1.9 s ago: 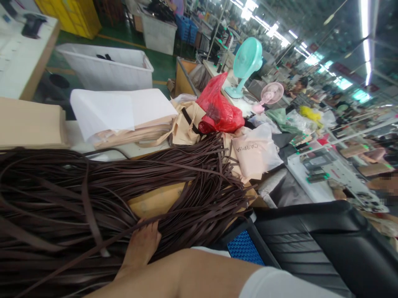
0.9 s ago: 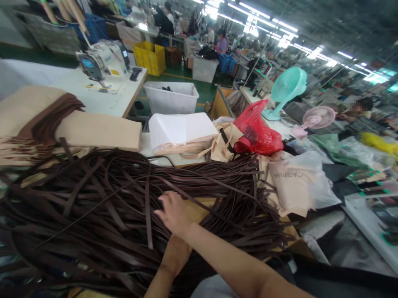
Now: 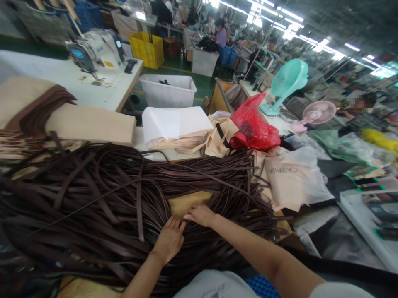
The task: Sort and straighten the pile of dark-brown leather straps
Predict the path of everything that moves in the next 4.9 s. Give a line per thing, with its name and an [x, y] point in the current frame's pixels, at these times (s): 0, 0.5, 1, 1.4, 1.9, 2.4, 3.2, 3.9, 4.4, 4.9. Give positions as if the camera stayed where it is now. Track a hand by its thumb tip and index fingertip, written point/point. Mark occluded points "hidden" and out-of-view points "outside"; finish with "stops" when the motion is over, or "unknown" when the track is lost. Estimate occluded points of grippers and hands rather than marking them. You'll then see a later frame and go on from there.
left hand: [180, 234]/[185, 225] [182, 234]/[184, 228] [182, 235]/[184, 226] [181, 234]/[185, 217] [182, 233]/[183, 220] [181, 234]/[182, 225] [181, 234]/[184, 215] [183, 235]/[184, 223] [178, 236]/[187, 213] [181, 217]/[179, 217]
right hand: [188, 213]/[190, 212] [189, 198]/[185, 197] [189, 218]/[189, 217] [186, 198]/[182, 197] [188, 219]/[186, 218] [192, 196]/[192, 197] [188, 213]/[188, 210] [187, 213]/[185, 212] [189, 191]/[188, 191] [193, 206]/[196, 207]

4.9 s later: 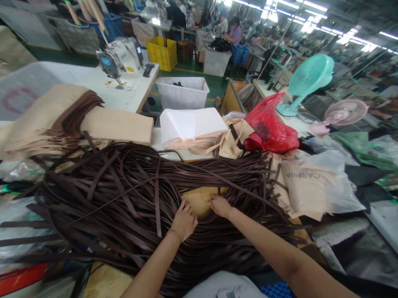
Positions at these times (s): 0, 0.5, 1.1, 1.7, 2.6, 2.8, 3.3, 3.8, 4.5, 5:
left hand: [197, 216]/[194, 216] [185, 214]/[182, 213] [181, 214]/[183, 211] [183, 215]/[188, 213] [185, 216]/[188, 215] [184, 217]/[188, 216] [181, 215]/[191, 203] [185, 215]/[188, 213] [186, 214]/[189, 212] [184, 216]/[191, 208]
right hand: [207, 206]/[210, 208] [216, 200]/[215, 200] [193, 194]/[191, 193] [196, 215]/[197, 212] [197, 203]/[197, 202] [199, 191]/[197, 190] [196, 209]/[197, 208] [199, 191]/[195, 189] [196, 204]/[196, 206] [202, 191]/[200, 190]

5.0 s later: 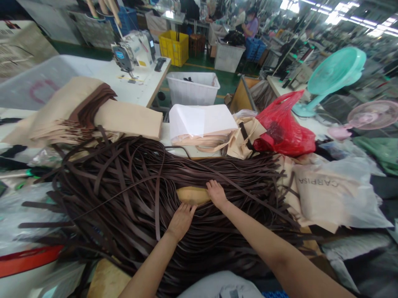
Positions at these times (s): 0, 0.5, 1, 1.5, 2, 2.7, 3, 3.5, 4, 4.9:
left hand: [188, 213]/[196, 207] [198, 215]/[193, 212] [196, 214]/[196, 214] [196, 212]/[194, 215] [195, 214]/[196, 213] [196, 214]/[197, 211] [196, 215]/[196, 215] [197, 215]/[195, 215] [197, 215]/[196, 211] [198, 214]/[195, 215]
right hand: [208, 191]/[206, 188] [205, 189]/[202, 188] [204, 190]/[202, 187] [205, 189]/[201, 187] [199, 208]/[196, 204] [202, 207]/[197, 204] [205, 187]/[201, 184] [204, 188]/[200, 185] [203, 202]/[196, 199] [201, 187]/[199, 186]

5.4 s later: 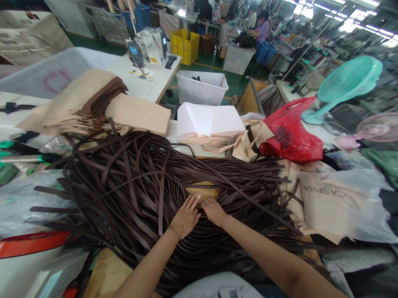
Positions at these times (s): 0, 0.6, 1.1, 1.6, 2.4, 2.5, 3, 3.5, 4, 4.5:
left hand: [201, 213]/[200, 209] [202, 214]/[200, 207] [202, 214]/[198, 211] [202, 213]/[200, 209] [202, 214]/[200, 211] [202, 215]/[199, 213] [202, 213]/[202, 201] [202, 211]/[201, 206] stops
right hand: [206, 205]/[202, 205] [208, 187]/[206, 184] [211, 191]/[210, 188] [203, 203]/[204, 202] [202, 206]/[202, 204] [206, 195]/[206, 192] [211, 193]/[209, 193] [210, 183]/[207, 181] [209, 190]/[208, 189] [211, 185]/[207, 184]

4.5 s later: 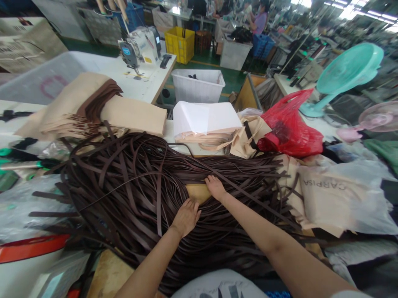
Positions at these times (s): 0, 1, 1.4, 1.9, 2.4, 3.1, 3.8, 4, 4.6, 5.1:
left hand: [201, 211]/[200, 206] [203, 211]/[201, 209] [202, 211]/[201, 205] [202, 211]/[200, 210] [201, 207]/[201, 202] [200, 207]/[199, 205] [202, 207]/[202, 202] [203, 207]/[201, 206] [205, 202]/[201, 200] [205, 206]/[200, 206]
right hand: [209, 184]/[206, 183] [207, 182]/[203, 181] [204, 193]/[204, 193] [206, 182]/[204, 181] [205, 197]/[201, 197] [205, 191]/[204, 189] [207, 183]/[206, 180] [206, 188]/[206, 183] [206, 204]/[207, 203] [206, 183]/[204, 181]

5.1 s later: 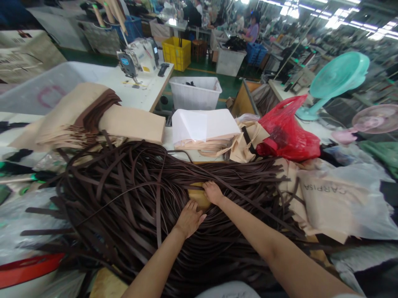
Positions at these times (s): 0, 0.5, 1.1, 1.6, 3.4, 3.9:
pile of dark-brown leather straps: [164, 212] [163, 210] [163, 211] [163, 212] [267, 190] [267, 190]
left hand: [206, 215]/[200, 215] [204, 211]/[202, 207] [203, 213]/[199, 212] [204, 213]/[202, 211] unknown
right hand: [206, 190]/[203, 188] [207, 205]/[207, 206] [208, 189]/[202, 185] [202, 207]/[200, 202] unknown

